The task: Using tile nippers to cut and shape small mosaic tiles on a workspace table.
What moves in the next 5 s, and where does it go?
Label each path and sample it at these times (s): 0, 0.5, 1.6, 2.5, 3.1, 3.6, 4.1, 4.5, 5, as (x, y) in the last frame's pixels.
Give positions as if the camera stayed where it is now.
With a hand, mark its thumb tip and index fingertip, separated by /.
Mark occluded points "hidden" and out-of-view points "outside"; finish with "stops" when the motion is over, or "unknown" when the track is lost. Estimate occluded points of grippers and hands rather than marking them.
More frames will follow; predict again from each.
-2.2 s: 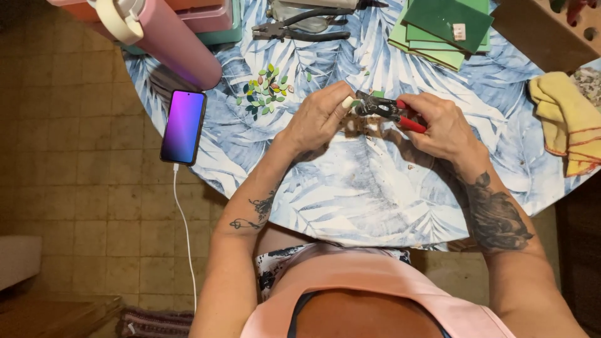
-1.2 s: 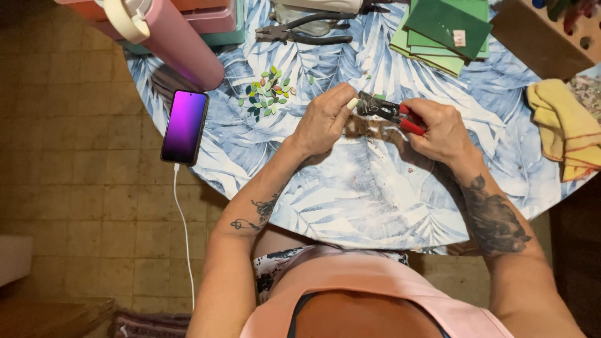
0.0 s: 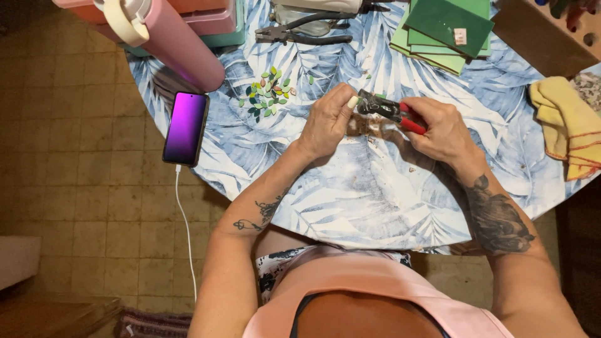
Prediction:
red-handled tile nippers: (391, 111) (391, 111) (390, 112) (411, 88) stops
left hand: (352, 96)/(354, 110) (354, 99)/(354, 110) (357, 103)/(354, 111) (358, 106)/(363, 102) (361, 114)/(362, 102) (330, 86)/(335, 83) (277, 74)/(278, 71) (283, 77)/(288, 60) (307, 82)/(308, 77)
right hand: (404, 129)/(400, 105) (403, 128)/(401, 100) (406, 131)/(401, 102) (414, 118)/(419, 88) (411, 118)/(417, 88) (412, 109)/(417, 90) (412, 106)/(419, 95) stops

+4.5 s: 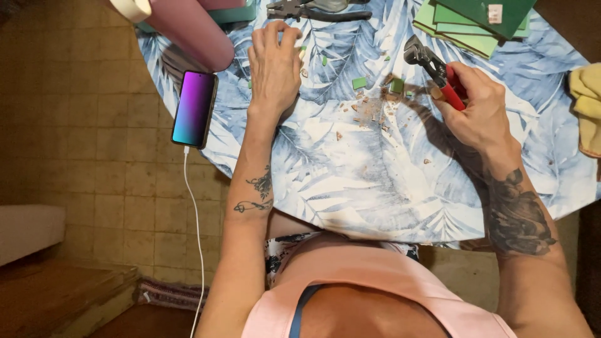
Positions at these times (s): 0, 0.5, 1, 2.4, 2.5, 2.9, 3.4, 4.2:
red-handled tile nippers: (435, 69) (431, 72) (430, 71) (426, 75) (426, 76) (422, 81) (411, 90) (403, 101)
small green tile fragment: (325, 61) (325, 61) (325, 61) (364, 70) (364, 70) (367, 72) (375, 72) hidden
left hand: (293, 57)/(298, 38) (318, 62)/(319, 58) (283, 46)/(288, 32) (350, 73)/(363, 63) (351, 71)/(364, 64) (360, 76)/(365, 62) (365, 78)/(366, 68) (375, 83)/(375, 78)
right hand: (435, 92)/(445, 79) (434, 96)/(442, 77) (432, 96)/(442, 73) (431, 98)/(440, 75) (430, 98)/(439, 76) (428, 102)/(434, 80) (424, 112)/(426, 81) (415, 125)/(413, 90)

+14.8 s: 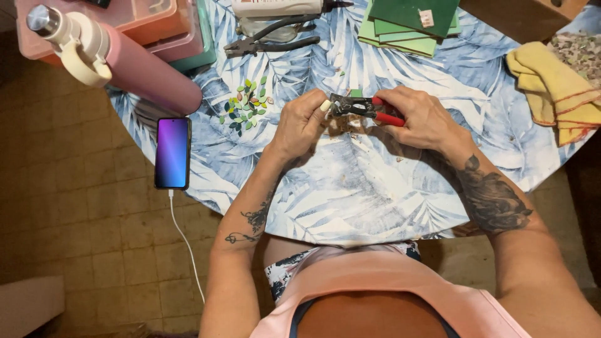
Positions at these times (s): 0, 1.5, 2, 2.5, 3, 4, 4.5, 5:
red-handled tile nippers: (365, 108) (373, 90) (375, 110) (372, 114) (367, 121) (363, 110) stops
left hand: (325, 102)/(322, 116) (326, 101)/(331, 115) (339, 114)/(337, 124) (338, 113)/(336, 123) (332, 106)/(333, 116) (323, 97)/(324, 110) stops
right hand: (387, 127)/(376, 97) (386, 113)/(381, 86) (373, 132)/(363, 115) (372, 137)/(360, 123) (367, 141)/(353, 124) (382, 130)/(370, 97) (384, 130)/(369, 102) (384, 128)/(372, 106)

